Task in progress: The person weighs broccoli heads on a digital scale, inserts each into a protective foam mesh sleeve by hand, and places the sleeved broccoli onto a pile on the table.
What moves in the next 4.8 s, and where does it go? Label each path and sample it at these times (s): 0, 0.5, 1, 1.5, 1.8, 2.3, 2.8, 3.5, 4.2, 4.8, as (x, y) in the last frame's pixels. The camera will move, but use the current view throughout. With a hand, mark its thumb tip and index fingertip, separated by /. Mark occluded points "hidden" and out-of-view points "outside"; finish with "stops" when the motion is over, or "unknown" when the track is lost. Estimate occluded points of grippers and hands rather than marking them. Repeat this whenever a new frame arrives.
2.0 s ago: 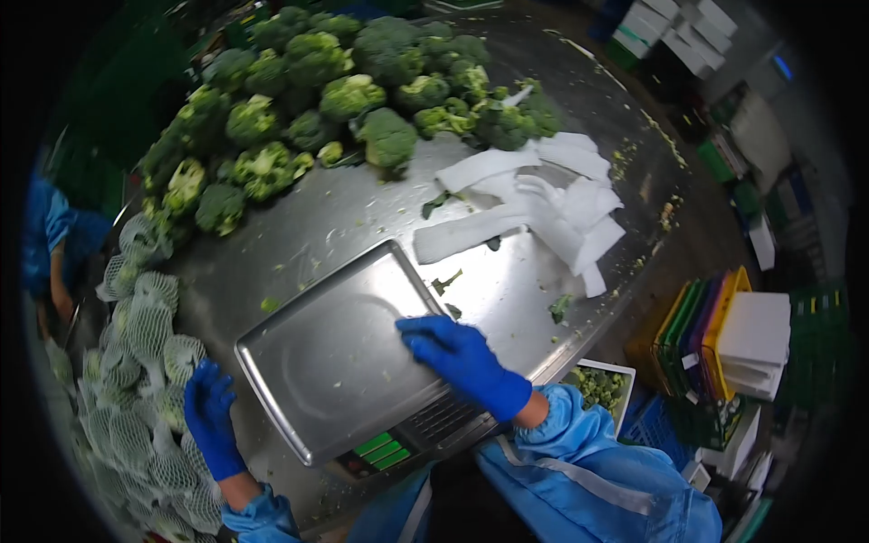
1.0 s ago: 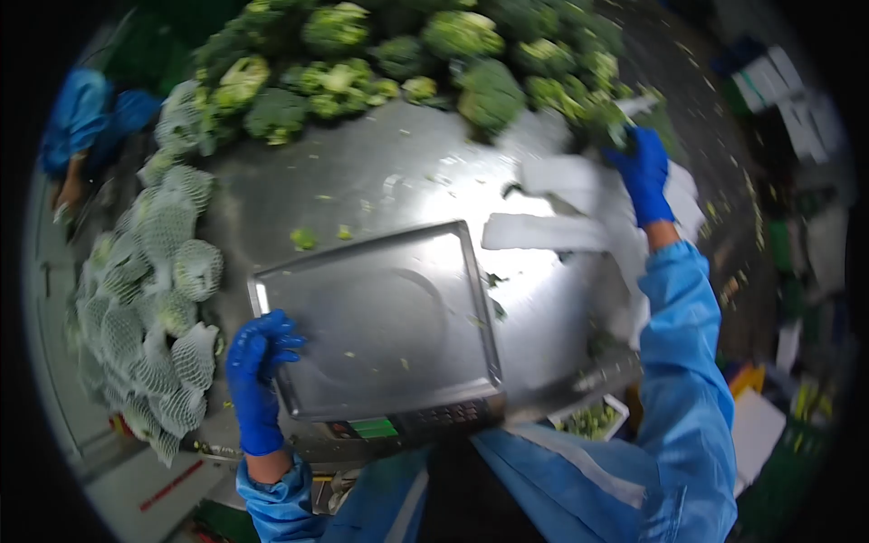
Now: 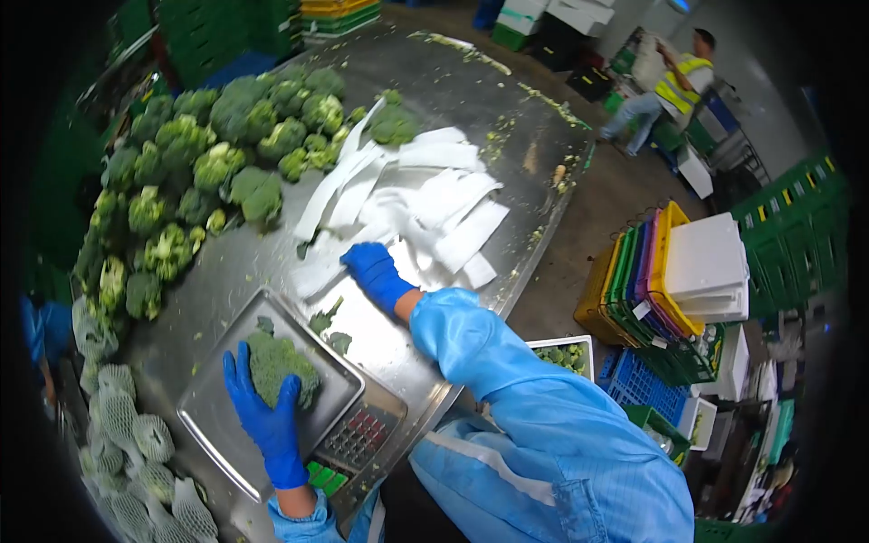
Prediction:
broccoli head: (281, 369) (278, 359) (278, 359) (278, 359) (278, 359) (278, 359) (266, 413) (263, 492) (90, 457) hidden
white foam mesh sleeve: (326, 265) (338, 360) (401, 431) (445, 455) (411, 468) (355, 433) (309, 460) (271, 503) (92, 460) hidden
left hand: (288, 383)/(242, 353) (323, 380)/(281, 340) (395, 411)/(372, 378) (389, 411)/(390, 402) (331, 408)/(346, 401) (315, 440)/(302, 430) (265, 442)/(257, 421) (264, 488)/(249, 466) (79, 439)/(81, 426) (128, 447)/(130, 431)
right hand: (348, 264)/(347, 263) (362, 360)/(349, 340) (399, 375)/(384, 343) (410, 382)/(399, 361) (415, 404)/(387, 408) (376, 403)/(362, 385) (314, 433)/(303, 406) (269, 472)/(266, 480) (252, 362)/(248, 374) (246, 210)/(265, 167)

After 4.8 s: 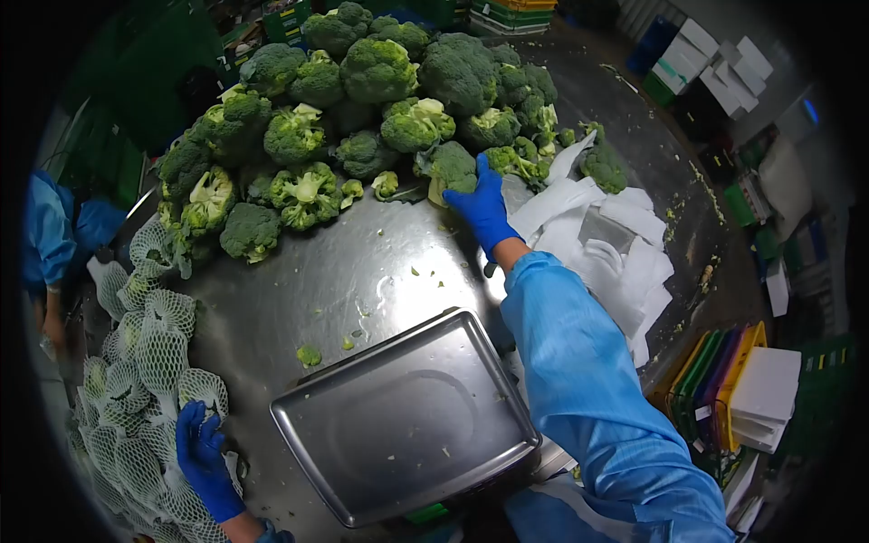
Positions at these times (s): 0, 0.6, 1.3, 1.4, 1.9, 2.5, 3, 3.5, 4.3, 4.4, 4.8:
broccoli head: (451, 168) (405, 433) (403, 429) (403, 429) (403, 429) (403, 429) (403, 429) (403, 429) outside outside (380, 532)
white foam mesh sleeve: hidden hidden (624, 385) (563, 470) (565, 498) (582, 510) (584, 520) (444, 510) outside outside (375, 541)
left hand: (179, 429)/(186, 405) (421, 465)/(379, 397) (570, 485)/(550, 440) (560, 461)/(542, 426) (557, 483)/(547, 458) (545, 492)/(512, 455) (431, 527)/(435, 522) (372, 508)/(362, 493) (379, 538)/(407, 509) (381, 539)/(407, 510) (355, 521)/(381, 492)
right hand: (445, 194)/(483, 155) (448, 435)/(403, 388) (625, 430)/(635, 412) (577, 512)/(575, 499) (596, 464)/(589, 433) (528, 471)/(523, 434) (519, 509)/(487, 493) (479, 489)/(462, 458) outside outside/(477, 526) (452, 537)/(426, 522)

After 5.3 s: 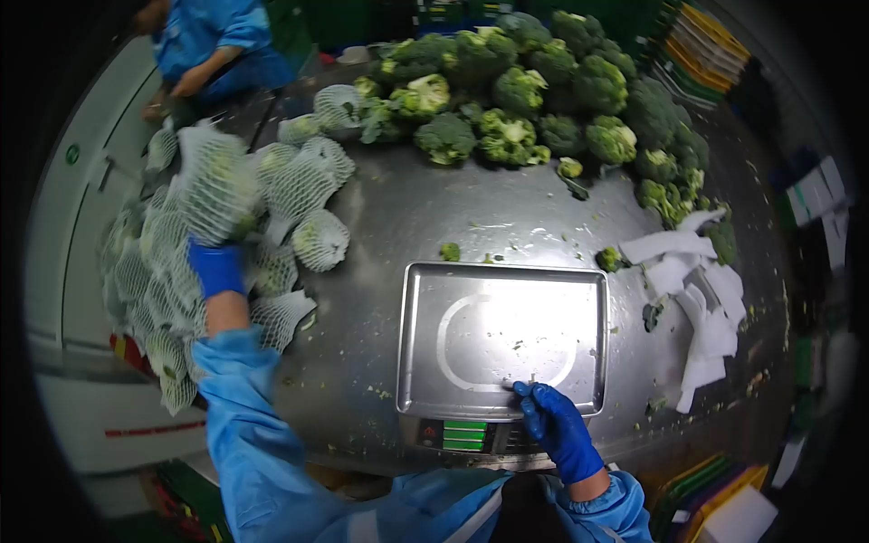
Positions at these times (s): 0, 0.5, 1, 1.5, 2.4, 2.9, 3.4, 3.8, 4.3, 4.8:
broccoli head: (445, 138) (445, 138) (445, 138) (450, 152) (539, 333) stops
white foam mesh sleeve: hidden hidden hidden hidden (708, 389) (638, 429) (655, 452) (651, 470) (566, 505) (549, 367)
white foam mesh sleeve: hidden hidden hidden hidden (654, 360) (628, 409) (706, 385) stops
left hand: (229, 226)/(218, 213) (194, 194)/(186, 187) (421, 136)/(416, 94) (445, 154)/(462, 126) (657, 428)/(689, 366) (650, 427)/(645, 402) (659, 451)/(657, 429) (632, 445)/(617, 406) (554, 460)/(563, 445) (512, 334)/(511, 310)
right hand: (539, 390)/(518, 390) (529, 377)/(514, 373) (560, 358)/(545, 352) (675, 359)/(685, 346) (721, 407)/(730, 387) (683, 416)/(696, 376) (700, 407)/(693, 385) (649, 415)/(643, 388) (607, 471)/(583, 456) (580, 367)/(568, 354)

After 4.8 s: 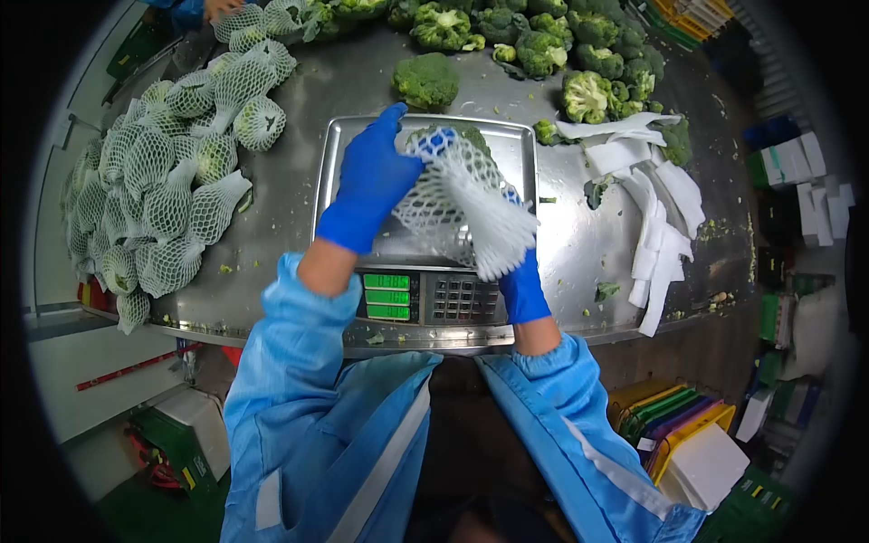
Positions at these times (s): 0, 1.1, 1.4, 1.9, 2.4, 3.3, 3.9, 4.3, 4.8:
broccoli head: (451, 163) (261, 199) (207, 118) (209, 95) (176, 88) hidden hidden hidden hidden
broccoli head: (426, 81) (426, 81) (426, 81) (426, 81) (426, 81) (391, 74) (483, 174) (462, 179) (462, 179)
white foam mesh sleeve: (464, 201) (253, 203) (207, 119) (208, 96) (173, 91) hidden hidden hidden hidden
white foam mesh sleeve: (608, 130) (608, 130) (608, 130) (608, 130) (608, 130) (608, 130) (577, 169) (530, 290) (567, 359)
left hand: (415, 151)/(412, 126) (216, 188)/(244, 156) (197, 118)/(179, 124) (200, 84)/(178, 107) (183, 99)/(170, 106) (434, 76)/(415, 36) (563, 187)/(535, 108) (567, 271)/(563, 256) (547, 279)/(540, 241)
right hand: (505, 212)/(491, 201) (398, 249)/(372, 260) (410, 226)/(392, 237) (421, 193)/(405, 196) (491, 255)/(476, 246) (611, 173)/(614, 160) (614, 239)/(602, 218) (605, 267)/(630, 224) (537, 266)/(532, 241)

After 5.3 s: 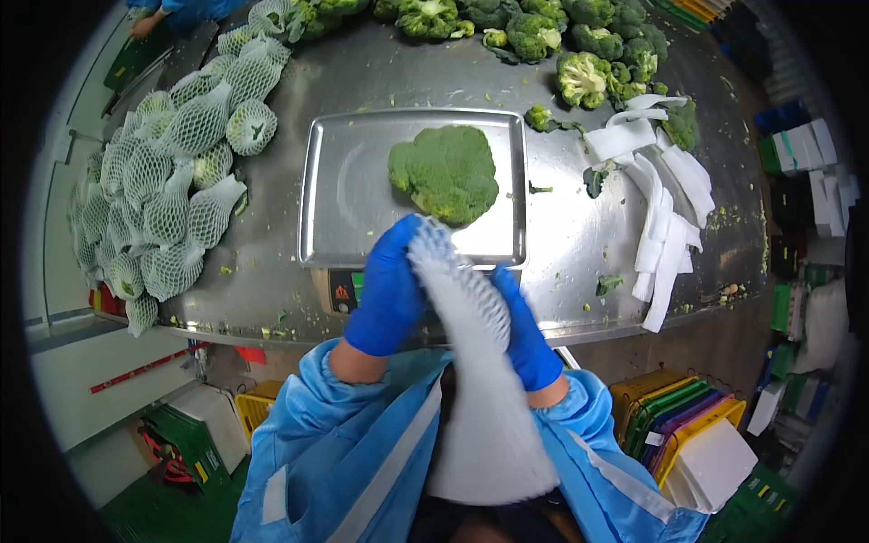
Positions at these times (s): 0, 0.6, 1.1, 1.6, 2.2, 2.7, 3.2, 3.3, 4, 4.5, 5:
broccoli head: (444, 174) (444, 174) (448, 193) (442, 326) (374, 219) (148, 114) hidden hidden hidden hidden hidden
broccoli head: (582, 79) (582, 79) (582, 79) (582, 79) (582, 79) (582, 79) (582, 79) (582, 79) (477, 131) (412, 163) (410, 145)
white foam mesh sleeve: (478, 367) (445, 236) (439, 276) (440, 323) (372, 220) (148, 111) hidden hidden hidden hidden hidden
white foam mesh sleeve: hidden hidden hidden hidden hidden hidden hidden hidden hidden (667, 261) (575, 229)
left hand: (417, 227)/(437, 230) (395, 173)/(388, 150) (375, 166)/(406, 151) (400, 249)/(427, 244) (372, 238)/(373, 216) (151, 136)/(146, 133) (200, 134)/(210, 120) (237, 131)/(250, 118) (472, 131)/(455, 109) (426, 178)/(423, 119) (537, 285)/(527, 229)
right hand: (493, 281)/(465, 272) (493, 231)/(506, 201) (525, 229)/(525, 200) (532, 277)/(496, 252) (412, 257)/(403, 246) (415, 220)/(403, 222) (587, 129)/(599, 111) (596, 103)/(618, 83) (542, 153)/(545, 113) (652, 295)/(674, 280) (579, 299)/(577, 282)

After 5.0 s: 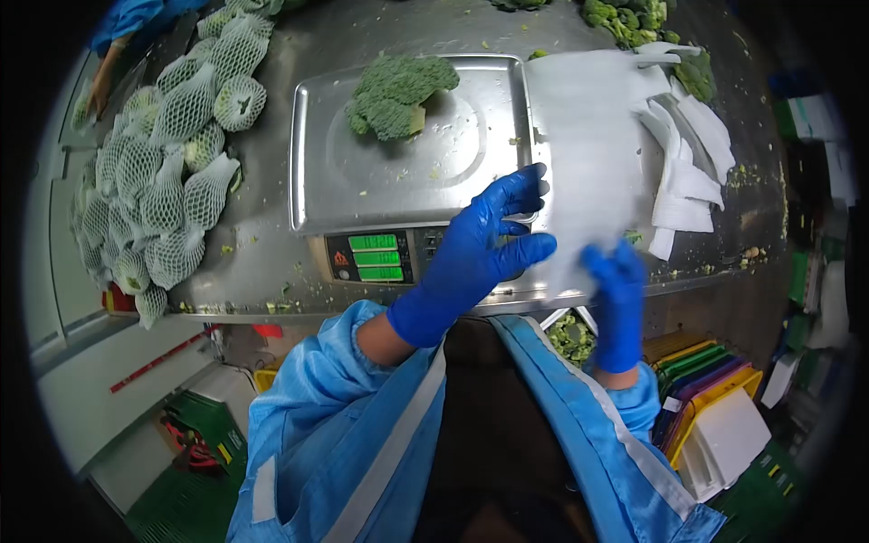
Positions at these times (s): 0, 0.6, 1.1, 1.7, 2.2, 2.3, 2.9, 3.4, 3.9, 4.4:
broccoli head: (398, 95) (398, 95) (398, 95) (398, 95) (404, 93) (408, 145) (486, 271) (306, 148) (146, 94) hidden
white foam mesh sleeve: (587, 176) (541, 270) (594, 196) (419, 252) (404, 133) (414, 207) (483, 278) (292, 140) (146, 94) hidden
left hand: (544, 241)/(530, 177) (535, 252)/(542, 229) (488, 213)/(486, 202) (371, 214)/(376, 200) (328, 115)/(346, 107) (334, 135)/(355, 121) (457, 256)/(481, 227) (308, 143)/(309, 123) (134, 124)/(139, 112) (169, 103)/(180, 92)
right hand: (594, 256)/(592, 237) (618, 166)/(616, 142) (564, 179)/(534, 171) (457, 202)/(435, 189) (463, 89)/(465, 69) (493, 149)/(482, 126) (547, 311)/(558, 262) (448, 236)/(428, 241) (473, 148)/(451, 156) outside

